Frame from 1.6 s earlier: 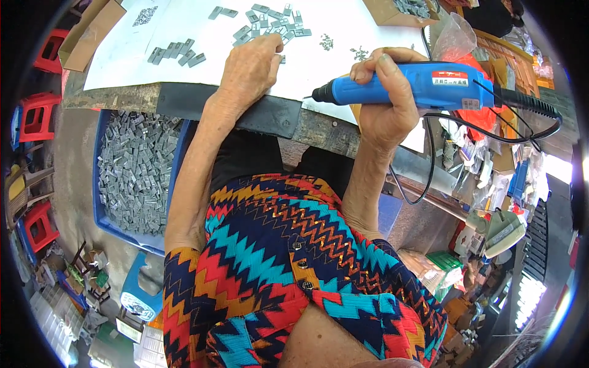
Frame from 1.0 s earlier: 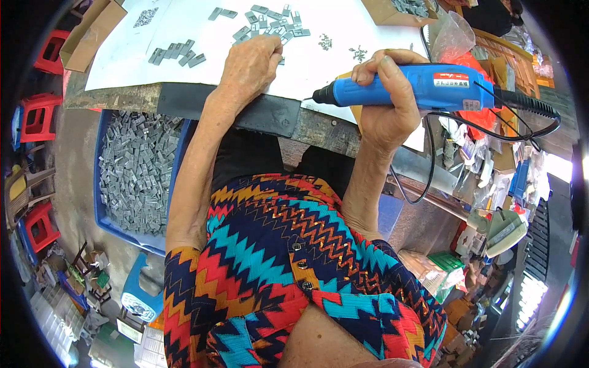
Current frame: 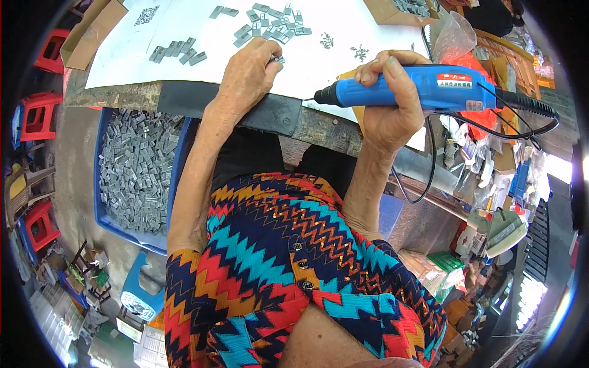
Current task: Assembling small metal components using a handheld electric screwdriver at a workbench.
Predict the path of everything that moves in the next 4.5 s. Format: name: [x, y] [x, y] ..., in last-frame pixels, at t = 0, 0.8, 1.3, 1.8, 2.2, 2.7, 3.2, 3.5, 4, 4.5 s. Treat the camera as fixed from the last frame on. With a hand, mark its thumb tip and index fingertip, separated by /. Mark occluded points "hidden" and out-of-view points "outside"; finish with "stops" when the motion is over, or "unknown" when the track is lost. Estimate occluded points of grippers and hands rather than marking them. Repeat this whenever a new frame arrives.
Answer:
left hand: [278, 64]/[276, 54] [278, 64]/[276, 56] [275, 58]/[274, 54] [274, 55]/[275, 56] [277, 58]/[277, 57] [280, 65]/[280, 59] [271, 74]/[276, 66] [266, 75]/[279, 62] [271, 73]/[273, 71] [269, 72]/[275, 69]

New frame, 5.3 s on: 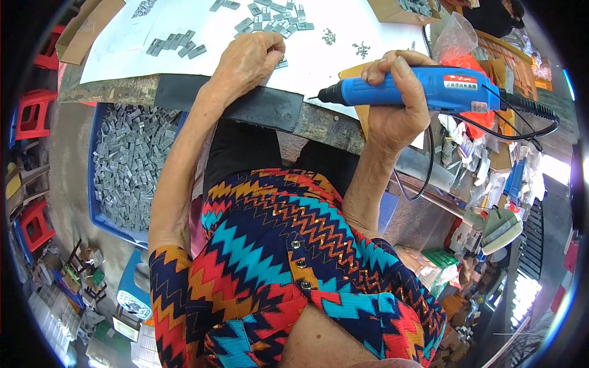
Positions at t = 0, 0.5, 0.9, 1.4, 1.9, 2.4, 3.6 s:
blue electric screwdriver: [421, 89] [422, 92] [422, 92] [425, 93] [421, 88] [422, 92] [367, 21]
left hand: [280, 55]/[276, 53] [278, 54]/[277, 54] [277, 57]/[280, 57] [282, 61]/[279, 58] [287, 69]/[286, 65] stops
right hand: [396, 66]/[409, 52] [396, 68]/[407, 56] [396, 67]/[406, 54] [401, 69]/[411, 53] [399, 64]/[407, 50] [401, 69]/[407, 54] [322, 4]/outside

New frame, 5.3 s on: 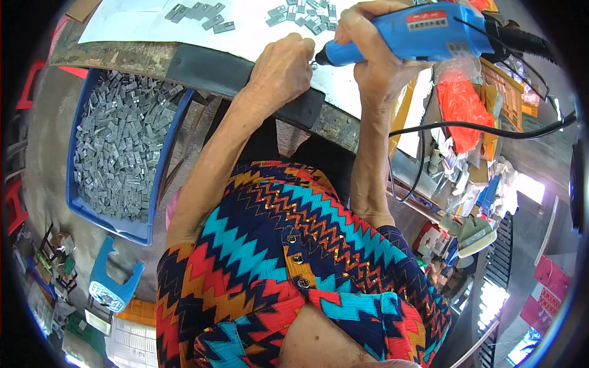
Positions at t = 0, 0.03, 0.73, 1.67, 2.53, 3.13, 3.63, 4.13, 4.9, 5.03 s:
blue electric screwdriver: [405, 36] [404, 36] [417, 52] [436, 105] [457, 125] [456, 125] [451, 125] [445, 128] [442, 130] [442, 131]
small grey metal plate: [313, 65] [312, 66] [313, 66] [311, 54] [309, 45] [306, 49] hidden hidden hidden hidden
bunch of grey metal plates: [195, 14] [195, 14] [195, 14] [195, 14] [195, 14] [195, 14] [195, 14] [183, 7] hidden hidden
small grey metal plate: [224, 28] [224, 28] [224, 28] [224, 28] [224, 28] [224, 28] [224, 28] [224, 28] [224, 28] [209, 10]
left hand: [305, 63]/[303, 58] [305, 63]/[302, 59] [304, 65]/[302, 59] [308, 55]/[307, 43] [306, 44]/[312, 44] [304, 48]/[306, 51] [222, 19]/[218, 17] [221, 16]/outside [146, 41]/[148, 31] [197, 16]/[201, 6]
right hand: [354, 14]/[370, 8] [352, 15]/[368, 9] [367, 36]/[378, 19] [370, 78]/[413, 56] [429, 105]/[458, 86] [441, 119]/[456, 90] [444, 127]/[448, 94] [436, 126]/[444, 97] unknown

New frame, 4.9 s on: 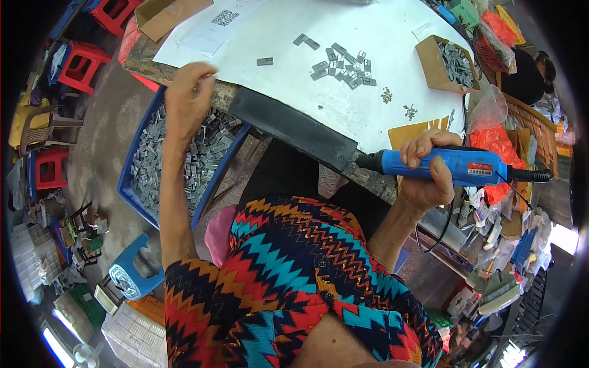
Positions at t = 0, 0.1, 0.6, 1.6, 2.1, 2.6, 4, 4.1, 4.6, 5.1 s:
blue electric screwdriver: [447, 173] [447, 173] [451, 169] [452, 172] [464, 182] [471, 139] [472, 159] [473, 161] [476, 177] [474, 170]
small grey metal plate: [265, 62] [262, 63] [245, 68] hidden hidden hidden hidden hidden hidden hidden
left hand: [212, 80]/[213, 72] [253, 66]/[256, 58] [243, 73]/[241, 66] [325, 57]/[321, 33] [342, 72]/[343, 45] [351, 96]/[351, 62] [382, 118]/[381, 113] [381, 112]/[382, 107] [380, 121]/[381, 111] [372, 119]/[377, 112]

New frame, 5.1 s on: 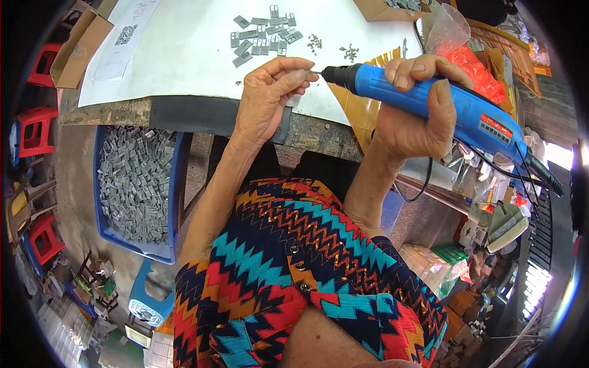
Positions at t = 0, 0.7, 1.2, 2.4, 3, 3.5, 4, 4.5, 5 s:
blue electric screwdriver: [444, 105] [447, 108] [450, 110] [451, 117] [446, 115] [419, 75] [372, 36] [362, 33] [354, 28]
small grey metal plate: [242, 59] [242, 59] [242, 59] [242, 59] [244, 60] [281, 78] [285, 79] stops
tiny screw: [309, 72] [318, 73] [320, 77] [316, 81] [312, 88] [290, 86] [261, 80] [257, 79] [255, 80]
left hand: [302, 75]/[308, 64] [312, 81]/[314, 69] [316, 82]/[317, 74] [313, 84]/[319, 78] [240, 63]/[239, 55] [274, 78]/[274, 72] [278, 79]/[279, 72] [280, 80]/[279, 73] unknown

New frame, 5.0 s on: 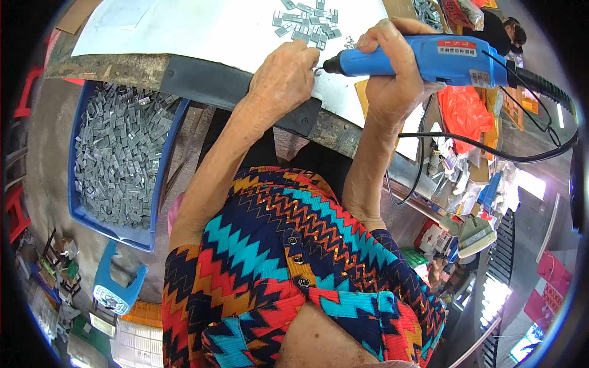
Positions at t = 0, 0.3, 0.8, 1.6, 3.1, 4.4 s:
blue electric screwdriver: [427, 59] [421, 59] [418, 51] [417, 59] [444, 100] [456, 123]
small grey metal plate: [316, 71] [316, 71] [316, 71] [314, 73] [248, 40] [248, 40]
right hand: [388, 31]/[397, 21] [378, 34]/[386, 25] [367, 33]/[373, 25] [364, 47]/[376, 29] [419, 69]/[426, 59] [440, 96]/[451, 82]

